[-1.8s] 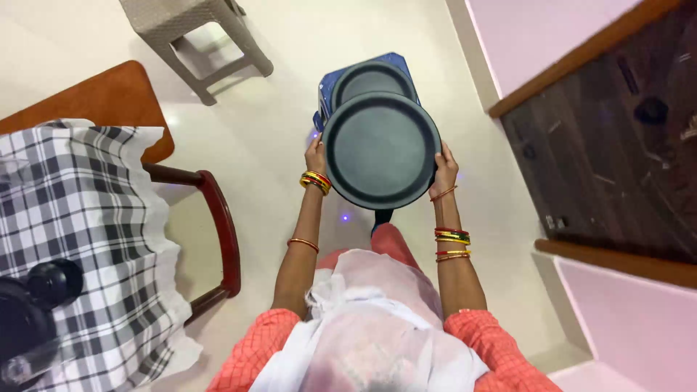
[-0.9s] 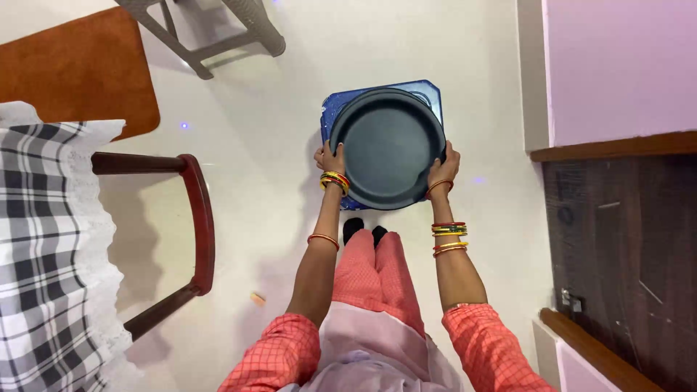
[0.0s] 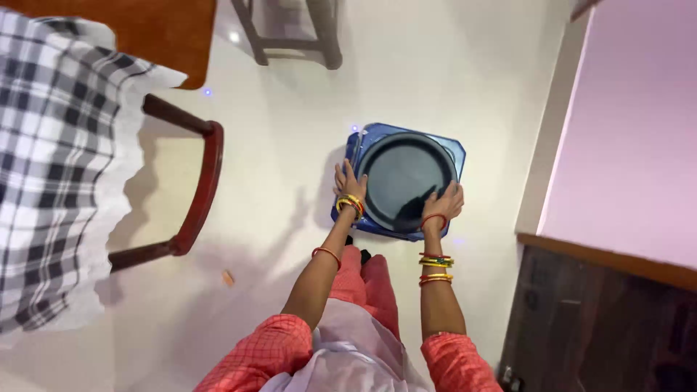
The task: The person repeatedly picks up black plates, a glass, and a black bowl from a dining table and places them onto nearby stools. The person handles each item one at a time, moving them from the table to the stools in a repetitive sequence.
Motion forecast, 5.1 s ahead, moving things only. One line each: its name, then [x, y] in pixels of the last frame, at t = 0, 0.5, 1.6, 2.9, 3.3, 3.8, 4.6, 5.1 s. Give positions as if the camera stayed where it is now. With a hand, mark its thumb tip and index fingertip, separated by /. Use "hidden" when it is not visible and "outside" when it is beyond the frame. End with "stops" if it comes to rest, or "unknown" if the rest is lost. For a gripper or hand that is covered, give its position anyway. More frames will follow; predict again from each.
left hand: [366, 175]/[346, 158] [281, 197]/[249, 184] [157, 101]/[116, 97] outside outside outside outside outside
right hand: [434, 194]/[453, 181] [341, 174]/[350, 148] [158, 73]/[139, 42] outside outside outside outside outside

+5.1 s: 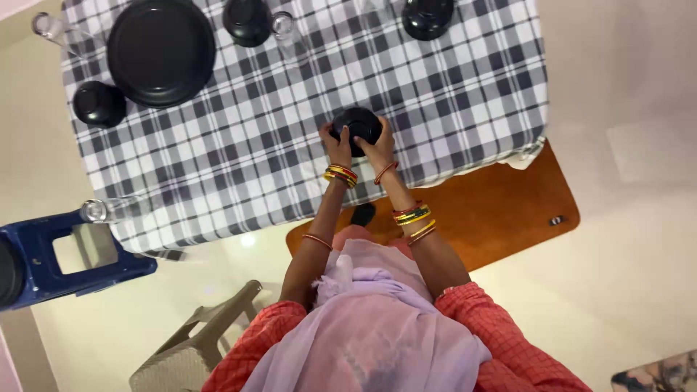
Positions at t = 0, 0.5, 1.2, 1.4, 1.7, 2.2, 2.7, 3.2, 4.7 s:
small black bowl: [356, 131] [471, 114] [619, 18] outside outside outside outside outside outside
left hand: [345, 124]/[330, 119] [447, 108]/[447, 99] [593, 7]/outside outside outside outside outside outside outside
right hand: [355, 137]/[375, 117] [499, 107]/[502, 99] [667, 10]/outside outside outside outside outside outside outside

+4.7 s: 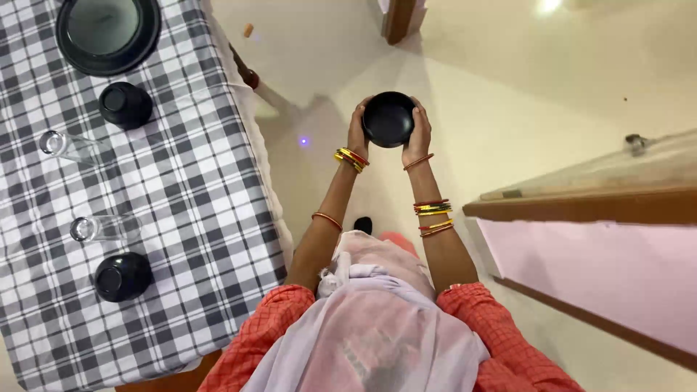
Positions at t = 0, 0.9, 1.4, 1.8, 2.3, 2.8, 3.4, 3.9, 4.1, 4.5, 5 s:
small black bowl: [389, 119] outside outside outside outside outside outside outside outside outside outside
left hand: [360, 106]/[374, 97] outside outside outside outside outside outside outside outside outside outside
right hand: [417, 109]/[410, 97] outside outside outside outside outside outside outside outside outside outside

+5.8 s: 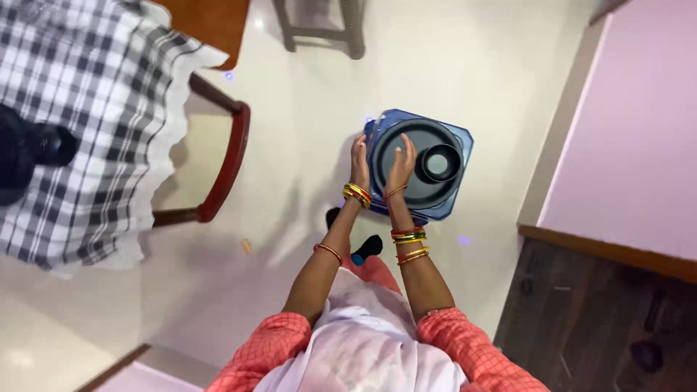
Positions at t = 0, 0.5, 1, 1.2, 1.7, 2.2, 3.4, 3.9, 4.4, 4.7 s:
left hand: [361, 146]/[364, 137] [266, 126]/[269, 115] [204, 81]/[205, 73] [188, 49]/[189, 43] outside outside outside outside outside outside
right hand: [399, 149]/[402, 137] [290, 115]/[288, 100] [213, 63]/[206, 47] [200, 32]/[192, 16] outside outside outside outside outside outside

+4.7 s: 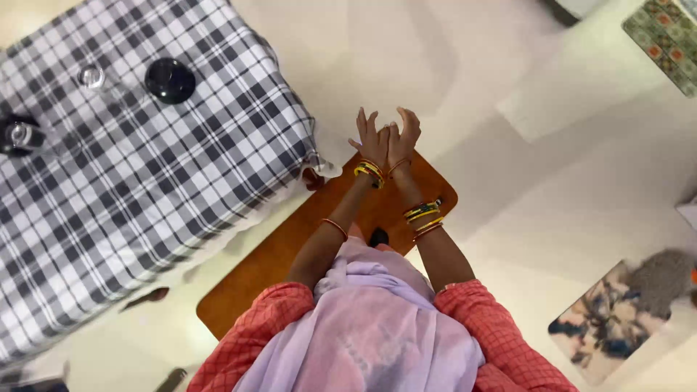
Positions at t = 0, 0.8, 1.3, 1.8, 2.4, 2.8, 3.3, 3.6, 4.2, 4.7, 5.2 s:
small black bowl: [170, 81] [170, 81] [170, 81] [170, 81] [170, 81] [170, 81] [170, 81] [170, 81] [178, 91] [169, 68] [123, 5]
left hand: [388, 129]/[377, 115] [354, 33]/[336, 25] outside outside outside [157, 3]/[145, 21] [160, 42]/[165, 65] [167, 58]/[183, 82] [175, 85]/[199, 109] [183, 75]/[200, 91] [139, 11]/[160, 37]
right hand: [393, 124]/[399, 110] [359, 23]/[357, 5] outside outside outside outside [147, 22]/[131, 29] [158, 46]/[144, 54] [172, 76]/[154, 86] [160, 44]/[136, 55] outside

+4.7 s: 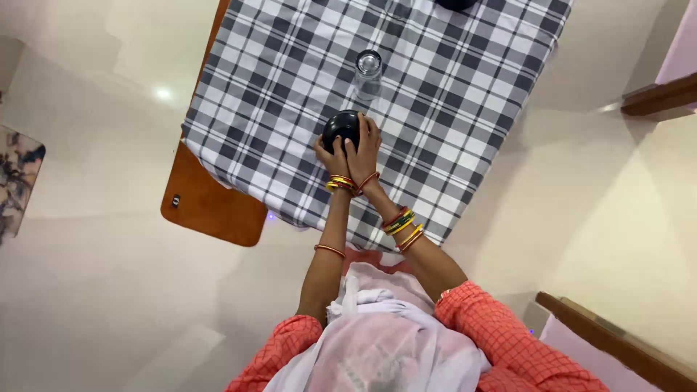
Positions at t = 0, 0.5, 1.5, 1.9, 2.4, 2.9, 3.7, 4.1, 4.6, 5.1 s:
small black bowl: [344, 132] [414, 164] [635, 39] outside outside outside outside outside outside outside
left hand: [337, 137]/[322, 135] [403, 170]/[382, 162] [614, 31]/[593, 27] outside outside outside outside outside outside outside
right hand: [348, 142]/[360, 115] [424, 173]/[436, 147] [648, 38]/[690, 15] outside outside outside outside outside outside outside

